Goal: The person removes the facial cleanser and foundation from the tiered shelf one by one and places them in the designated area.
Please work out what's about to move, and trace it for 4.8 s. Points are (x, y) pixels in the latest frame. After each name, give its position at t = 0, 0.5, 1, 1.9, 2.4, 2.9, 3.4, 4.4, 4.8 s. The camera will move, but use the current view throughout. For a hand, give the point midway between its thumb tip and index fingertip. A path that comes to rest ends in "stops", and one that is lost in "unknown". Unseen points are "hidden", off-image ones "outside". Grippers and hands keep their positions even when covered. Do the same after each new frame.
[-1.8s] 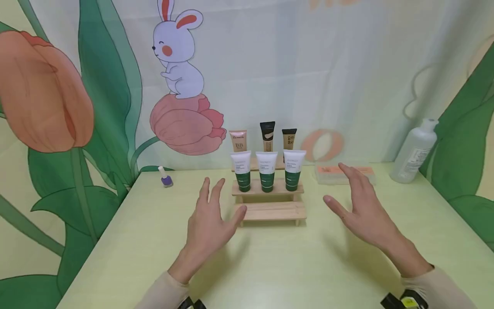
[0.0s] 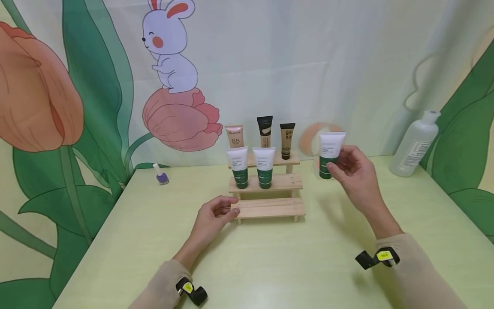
white and green cleanser tube: (330, 154) (392, 160) (406, 187) (394, 199) (399, 206) (393, 217) stops
right hand: (323, 158) (381, 165) (394, 187) (387, 195) (394, 194) (404, 186) (366, 170) (270, 164) (263, 168)

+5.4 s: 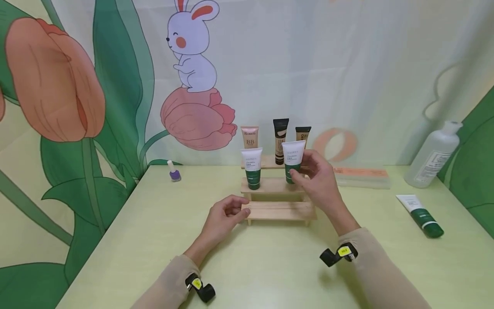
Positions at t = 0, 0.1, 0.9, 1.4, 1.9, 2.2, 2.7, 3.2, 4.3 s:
white and green cleanser tube: (293, 161) (297, 160) (373, 154) (392, 179) (384, 202) (379, 205) (377, 208) (380, 211) (384, 214)
right hand: (289, 163) (293, 161) (361, 157) (381, 178) (374, 198) (369, 201) (368, 201) (373, 200) (292, 168)

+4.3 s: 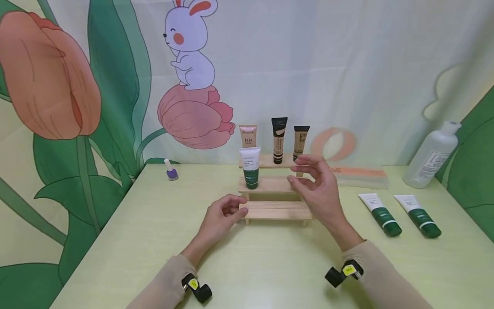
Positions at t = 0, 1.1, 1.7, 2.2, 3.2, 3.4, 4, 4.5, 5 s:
white and green cleanser tube: (250, 167) (251, 168) (262, 163) (298, 156) (345, 181) (344, 194) (337, 206) (341, 208) (341, 209)
right hand: (291, 167) (252, 165) (262, 160) (296, 155) (340, 176) (337, 186) (330, 195) (337, 192) (332, 168)

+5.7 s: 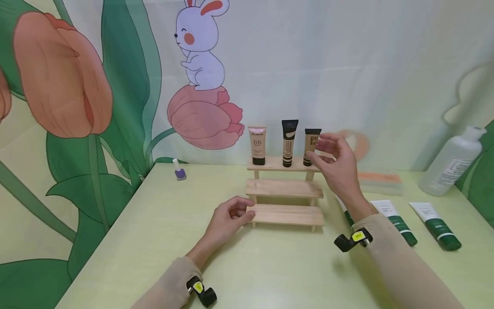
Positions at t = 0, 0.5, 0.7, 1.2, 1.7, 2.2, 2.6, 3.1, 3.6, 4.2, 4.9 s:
tan foundation tube with black ends: (310, 147) (310, 147) (312, 147) (342, 145) (393, 151) (467, 179) outside (484, 269) (476, 286) (479, 289) (480, 287)
right hand: (309, 145) (305, 146) (307, 145) (332, 143) (376, 148) (442, 172) (466, 204) (463, 252) (454, 269) (463, 269) (470, 253)

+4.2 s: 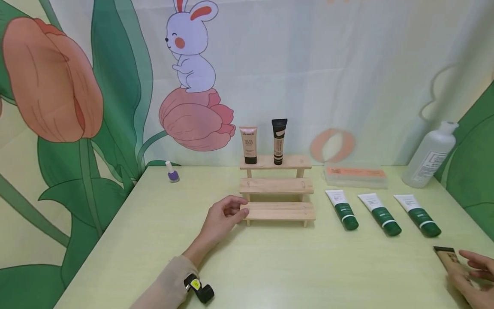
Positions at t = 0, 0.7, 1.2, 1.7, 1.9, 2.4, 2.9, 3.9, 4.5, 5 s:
black and beige foundation tube: (279, 142) (279, 142) (279, 142) (279, 142) (279, 142) (279, 142) (284, 141) (334, 122) (394, 126) (422, 161)
right hand: (444, 255) (449, 239) (410, 200) (331, 160) (306, 149) (278, 140) (280, 139) (327, 122) (382, 126) (409, 158)

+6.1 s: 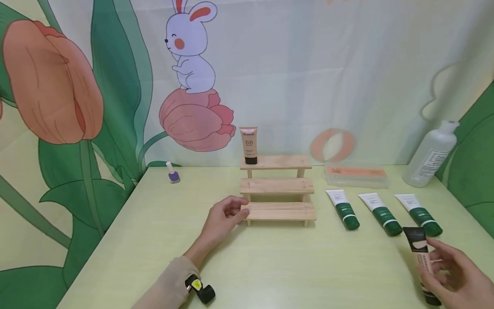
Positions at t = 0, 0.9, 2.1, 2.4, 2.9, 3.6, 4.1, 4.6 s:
black and beige foundation tube: (423, 262) (411, 267) (402, 253) (402, 253) (402, 253) (402, 253) (402, 253) hidden
pink BB cream tube: (249, 145) (249, 145) (249, 145) (249, 145) (249, 145) (251, 145) (265, 146) (307, 141)
right hand: (409, 243) (400, 253) (344, 171) (304, 156) (262, 146) (250, 144) (264, 142) (302, 137)

